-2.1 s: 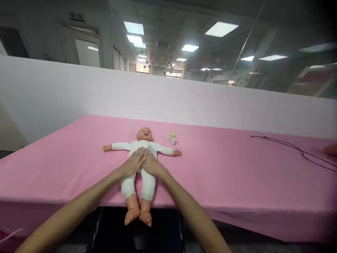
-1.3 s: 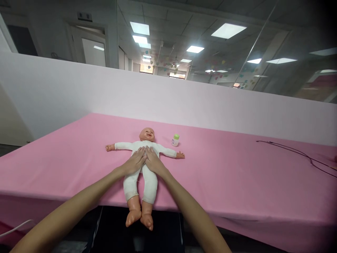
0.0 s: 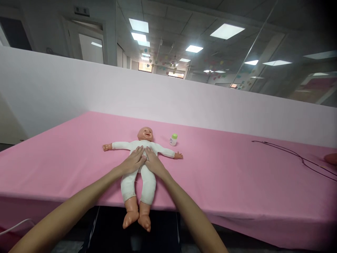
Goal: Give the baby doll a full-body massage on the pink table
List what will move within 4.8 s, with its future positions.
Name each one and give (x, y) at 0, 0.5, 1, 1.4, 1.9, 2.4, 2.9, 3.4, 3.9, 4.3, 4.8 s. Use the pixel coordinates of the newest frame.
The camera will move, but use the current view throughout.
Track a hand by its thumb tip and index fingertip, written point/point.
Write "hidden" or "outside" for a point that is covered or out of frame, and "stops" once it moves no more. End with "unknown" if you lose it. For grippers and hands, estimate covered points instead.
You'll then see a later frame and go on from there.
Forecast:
left hand: (145, 156)/(144, 148) (138, 180)/(139, 172) (138, 233)/(140, 209) (118, 212)/(124, 202) (133, 153)/(134, 150) (112, 203)/(113, 196) (135, 154)/(135, 151) (113, 205)/(114, 198) (133, 163)/(133, 158) (116, 202)/(117, 194) (132, 160)/(132, 157)
right hand: (143, 156)/(144, 147) (166, 149)/(165, 152) (177, 150)/(183, 155) unknown

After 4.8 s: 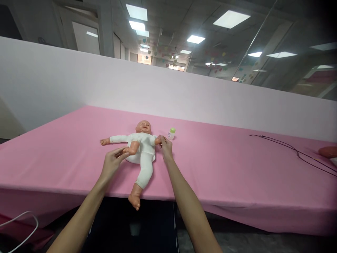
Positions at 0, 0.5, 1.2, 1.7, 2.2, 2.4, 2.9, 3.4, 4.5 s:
left hand: (130, 152)/(130, 150) (126, 169)/(126, 163) (119, 192)/(120, 185) (134, 148)/(134, 146) (118, 176)/(118, 170) (135, 145)/(136, 144) (113, 198)/(114, 191) (117, 202)/(118, 194) (113, 143)/(111, 138)
right hand: (161, 136)/(160, 141) (168, 134)/(165, 137) (172, 135)/(170, 140) (160, 136)/(159, 142) (171, 134)/(168, 137) (152, 139)/(152, 143) (175, 138)/(174, 144) (179, 141)/(181, 141) (168, 192)/(171, 182)

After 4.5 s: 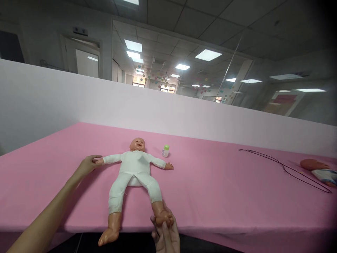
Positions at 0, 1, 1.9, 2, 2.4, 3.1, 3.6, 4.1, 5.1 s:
left hand: (104, 163)/(102, 157) (110, 147)/(113, 152) (114, 148)/(114, 154) unknown
right hand: (163, 219)/(166, 206) (133, 217)/(135, 199) (146, 223)/(145, 206) (145, 220)/(144, 203) (139, 168)/(140, 162) (137, 169)/(137, 166) (138, 223)/(137, 208) (136, 202)/(136, 189) (138, 229)/(138, 210)

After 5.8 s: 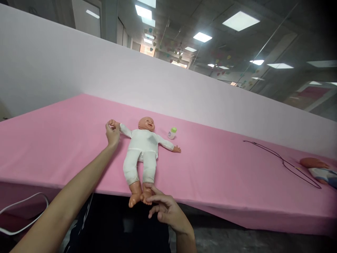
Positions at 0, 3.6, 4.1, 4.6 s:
baby doll in white onesie: (143, 150) hidden hidden (142, 158)

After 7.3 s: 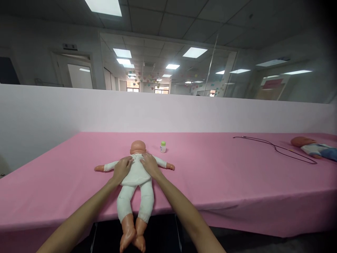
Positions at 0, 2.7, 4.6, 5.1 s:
left hand: (132, 158)/(134, 158) (134, 177)/(134, 181) (134, 167)/(135, 168) (136, 169)/(133, 174)
right hand: (142, 159)/(141, 158) (138, 177)/(136, 180) (139, 167)/(139, 167) unknown

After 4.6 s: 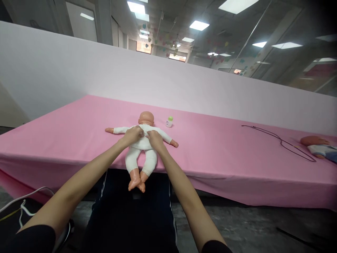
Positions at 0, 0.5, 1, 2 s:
left hand: (142, 134)/(143, 135) (144, 136)/(141, 139) (141, 137)/(140, 141) (141, 129)/(139, 131)

